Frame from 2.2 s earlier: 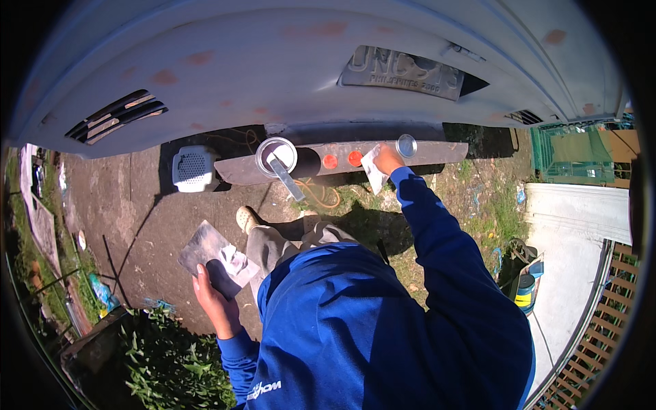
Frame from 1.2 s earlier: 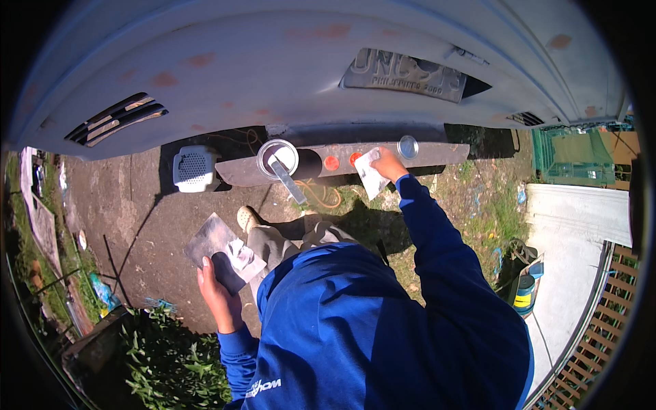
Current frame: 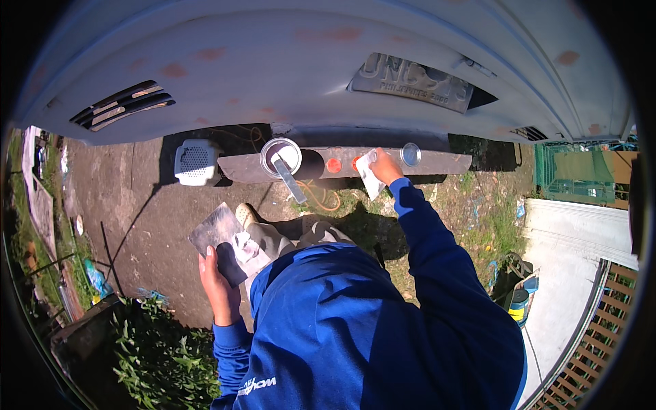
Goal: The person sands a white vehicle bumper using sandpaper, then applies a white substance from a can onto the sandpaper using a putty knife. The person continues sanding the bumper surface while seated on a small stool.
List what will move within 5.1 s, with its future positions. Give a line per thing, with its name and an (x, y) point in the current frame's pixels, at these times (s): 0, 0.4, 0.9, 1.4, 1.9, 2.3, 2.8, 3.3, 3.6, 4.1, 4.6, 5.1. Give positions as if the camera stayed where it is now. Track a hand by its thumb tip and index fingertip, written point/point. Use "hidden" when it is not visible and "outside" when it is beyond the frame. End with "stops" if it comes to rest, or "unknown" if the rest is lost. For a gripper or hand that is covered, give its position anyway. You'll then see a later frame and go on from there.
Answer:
dark metal mixing plate: (229, 242) (230, 242) (237, 235) (355, 171) (366, 158) (348, 157) (337, 160) (318, 183) (315, 199) (283, 261) (241, 254) (230, 242)
light metal spreader sheet: (370, 174) (369, 174) (373, 178) (443, 193) (457, 191) (436, 183) (438, 177) (389, 187) (377, 193) (297, 184) (212, 219) (199, 214)
long steel putty knife: (288, 179) (288, 179) (288, 179) (288, 179) (288, 179) (288, 179) (288, 179) hidden hidden hidden (286, 171) (291, 158)
left hand: (207, 248)/(211, 237) (209, 247)/(210, 236) (219, 237)/(222, 229) (347, 161)/(356, 159) (358, 147)/(367, 143) (336, 146)/(346, 142) (320, 146)/(331, 140) (299, 176)/(312, 166) (296, 190)/(308, 179) (263, 257)/(271, 237) (225, 260)/(230, 244) (216, 248)/(221, 235)
right hand: (371, 164)/(378, 153) (371, 165)/(377, 153) (374, 169)/(377, 159) (448, 190)/(453, 174) (469, 207)/(478, 197) (458, 203)/(453, 182) (455, 197)/(439, 173) (404, 209)/(380, 193) (394, 217)/(368, 208) (331, 175)/(304, 171) (294, 182)/(301, 174) (309, 155)/(305, 151)

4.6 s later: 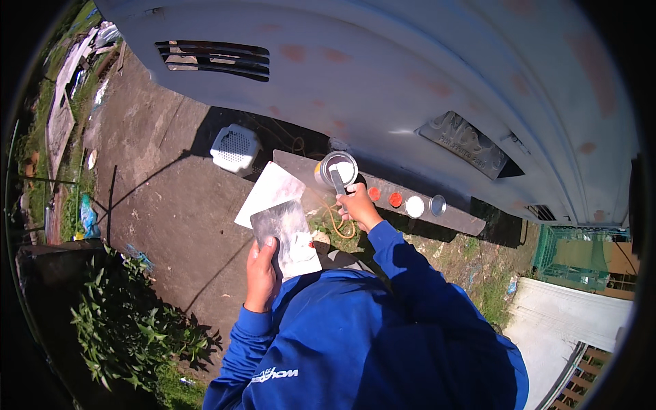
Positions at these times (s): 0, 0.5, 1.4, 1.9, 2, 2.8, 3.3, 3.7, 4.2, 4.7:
dark metal mixing plate: (286, 239) (276, 225) (318, 177) (329, 182) (325, 184) (304, 194) (260, 246) (162, 236) (63, 223) (55, 170)
light metal spreader sheet: (270, 197) (255, 188) (293, 151) (305, 140) (302, 143) (277, 158) (227, 196) (153, 159) (64, 210) (53, 169)
long steel putty knife: (338, 182) (349, 172) (389, 171) (377, 174) (369, 173) (383, 172) (340, 174) (359, 181) stops
left hand: (270, 239)/(277, 227) (262, 226)/(268, 216) (306, 174)/(312, 171) (310, 174)/(325, 166) (305, 177)/(321, 166) (290, 193)/(299, 183) (237, 247)/(249, 231) (147, 241)/(158, 229) (60, 230)/(65, 222) (50, 176)/(55, 171)
right hand: (341, 195)/(347, 191) (364, 176)/(360, 171) (418, 181)/(408, 174) (417, 183)/(402, 171) (414, 186)/(395, 172) (419, 193)/(402, 176) (329, 169)/(326, 158) (160, 158)/(153, 148) (71, 224)/(64, 225) (57, 186)/(46, 183)

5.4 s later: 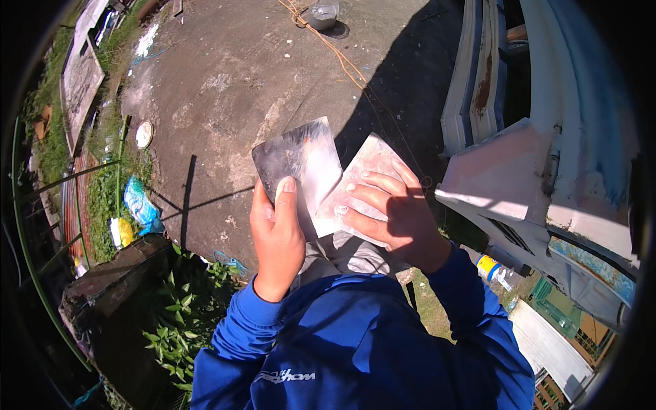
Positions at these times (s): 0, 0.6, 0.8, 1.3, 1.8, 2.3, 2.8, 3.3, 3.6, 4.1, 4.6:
dark metal mixing plate: (301, 176) outside outside outside hidden hidden hidden hidden hidden hidden hidden
light metal spreader sheet: (364, 192) (385, 33) outside outside hidden hidden hidden hidden hidden hidden hidden
left hand: (286, 180)/(291, 161) outside outside outside unknown
right hand: (373, 225)/(354, 213) (361, 60)/(357, 25) (358, 7)/outside outside unknown

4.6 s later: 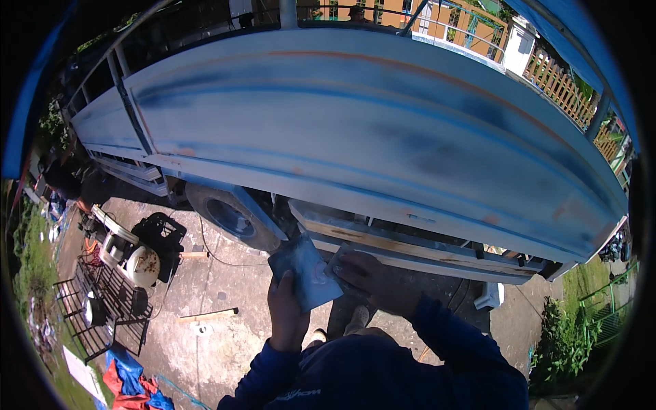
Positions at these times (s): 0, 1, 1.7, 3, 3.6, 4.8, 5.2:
dark metal mixing plate: (305, 273) (287, 266) (312, 273) (359, 287) (391, 270) (497, 268) (504, 264)
light metal spreader sheet: (348, 270) (343, 292) (368, 278) (407, 276) (423, 300) (514, 291) (531, 282)
left hand: (285, 272)/(293, 261) (279, 273)/(278, 257) (304, 275)/(306, 260) (351, 272)/(348, 254) (388, 267)/(388, 259) (496, 263)/(492, 258) (505, 258)/(499, 250)
right hand: (363, 294)/(337, 279) (353, 320)/(333, 310) (371, 300)/(350, 290) (397, 303)/(385, 289) (417, 321)/(416, 304) (508, 307)/(514, 290) (520, 297)/(522, 285)

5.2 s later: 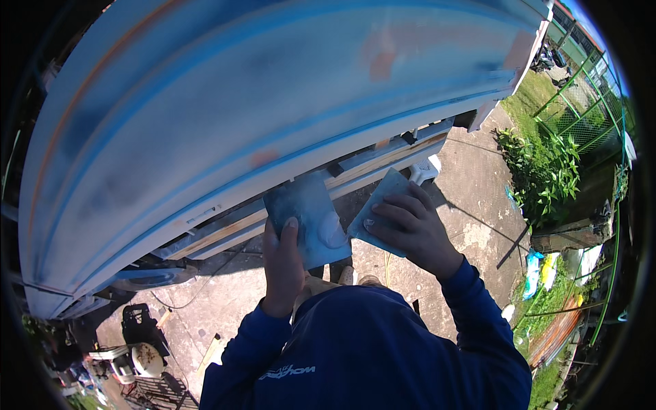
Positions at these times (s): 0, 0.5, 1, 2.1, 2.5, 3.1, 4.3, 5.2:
dark metal mixing plate: (308, 220) (309, 197) (330, 217) (326, 222) (345, 234) (339, 215) (327, 208) (339, 211)
light metal spreader sheet: (386, 212) (359, 245) (403, 199) (371, 241) (400, 202) (387, 232) (396, 218) (384, 218)
left hand: (294, 218)/(292, 202) (299, 205)/(292, 185) (313, 210)/(312, 192) (311, 219)/(319, 209) (330, 223)/(336, 213) (328, 210)/(328, 197) (319, 208)/(312, 189) (324, 207)/(323, 190)
right hand: (379, 243)/(363, 233) (366, 270)/(349, 261) (399, 228)/(383, 214) (375, 264)/(361, 248) (397, 224)/(398, 201) (386, 257)/(381, 235) (398, 243)/(385, 234) (389, 245)/(377, 227)

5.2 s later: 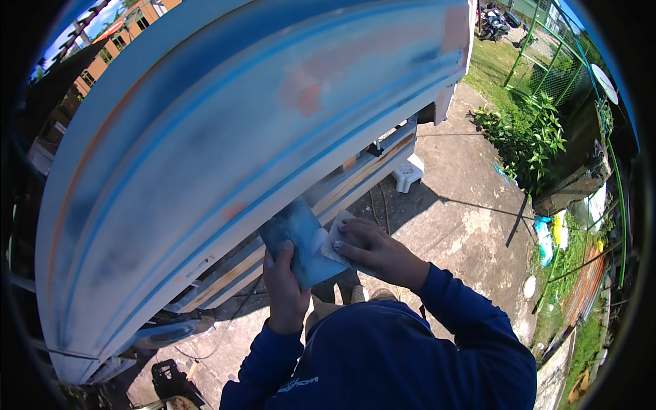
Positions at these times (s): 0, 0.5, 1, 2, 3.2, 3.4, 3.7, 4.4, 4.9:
dark metal mixing plate: (302, 243) (293, 239) (292, 225) (308, 238) (306, 302) (309, 288) (354, 276) (439, 238) (456, 182)
light metal spreader sheet: (343, 240) (352, 242) (355, 253) (351, 266) (333, 325) (340, 336) (381, 316) (467, 211) (502, 200)
left hand: (286, 242)/(286, 227) (291, 244)/(289, 227) (285, 232)/(276, 216) (303, 242)/(299, 224) (300, 312)/(307, 292) (300, 302)/(304, 283) (349, 275)/(354, 264) (436, 225)/(437, 224) (451, 175)/(453, 175)
right hand: (356, 263)/(337, 250) (362, 261)/(344, 258) (359, 283)/(339, 273) (360, 288)/(344, 284) (337, 348)/(322, 338) (344, 356)/(330, 346) (371, 335)/(366, 321) (476, 200)/(474, 200) (508, 195)/(509, 191)

